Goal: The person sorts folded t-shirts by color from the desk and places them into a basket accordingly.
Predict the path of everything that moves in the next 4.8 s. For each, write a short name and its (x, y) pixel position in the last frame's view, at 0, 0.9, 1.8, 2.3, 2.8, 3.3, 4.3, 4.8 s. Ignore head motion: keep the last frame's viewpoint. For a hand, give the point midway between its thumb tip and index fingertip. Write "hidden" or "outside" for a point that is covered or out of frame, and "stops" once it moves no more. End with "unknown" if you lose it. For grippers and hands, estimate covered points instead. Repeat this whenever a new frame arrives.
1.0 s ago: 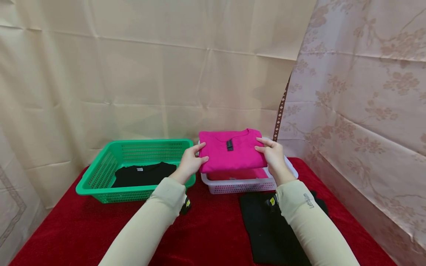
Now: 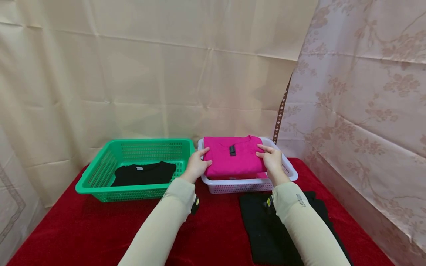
folded pink t-shirt: (235, 157) (235, 167) stops
left hand: (211, 154) (211, 154) (216, 164) (221, 177) (230, 188) (240, 200) (247, 218) (249, 222)
right hand: (258, 148) (259, 153) (261, 163) (269, 177) (278, 185) (285, 195) (316, 205) (324, 209)

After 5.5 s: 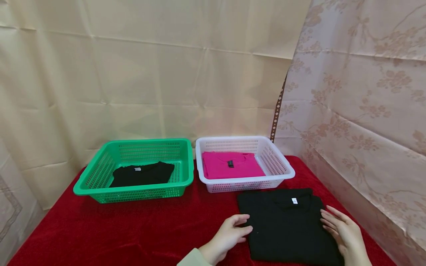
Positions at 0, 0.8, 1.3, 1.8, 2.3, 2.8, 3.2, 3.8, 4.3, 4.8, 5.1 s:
folded black t-shirt: (288, 223) (288, 223) (288, 223) (288, 224) (289, 224) (289, 224) (290, 223) (288, 226) (282, 227) (275, 222) (266, 217)
left hand: (251, 222) (254, 221) (253, 221) (257, 223) (259, 225) (263, 227) (265, 223) (262, 224) (254, 222) (245, 213) (236, 209)

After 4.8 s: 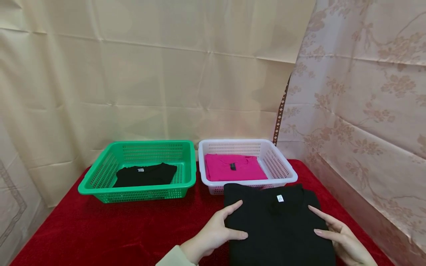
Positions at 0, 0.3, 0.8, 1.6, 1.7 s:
folded black t-shirt: (277, 225) (268, 220) (255, 214) (230, 199) (225, 197)
left hand: (247, 216) (237, 211) (222, 203) (193, 189) (190, 188)
right hand: (313, 217) (304, 212) (292, 202) (270, 182) (268, 180)

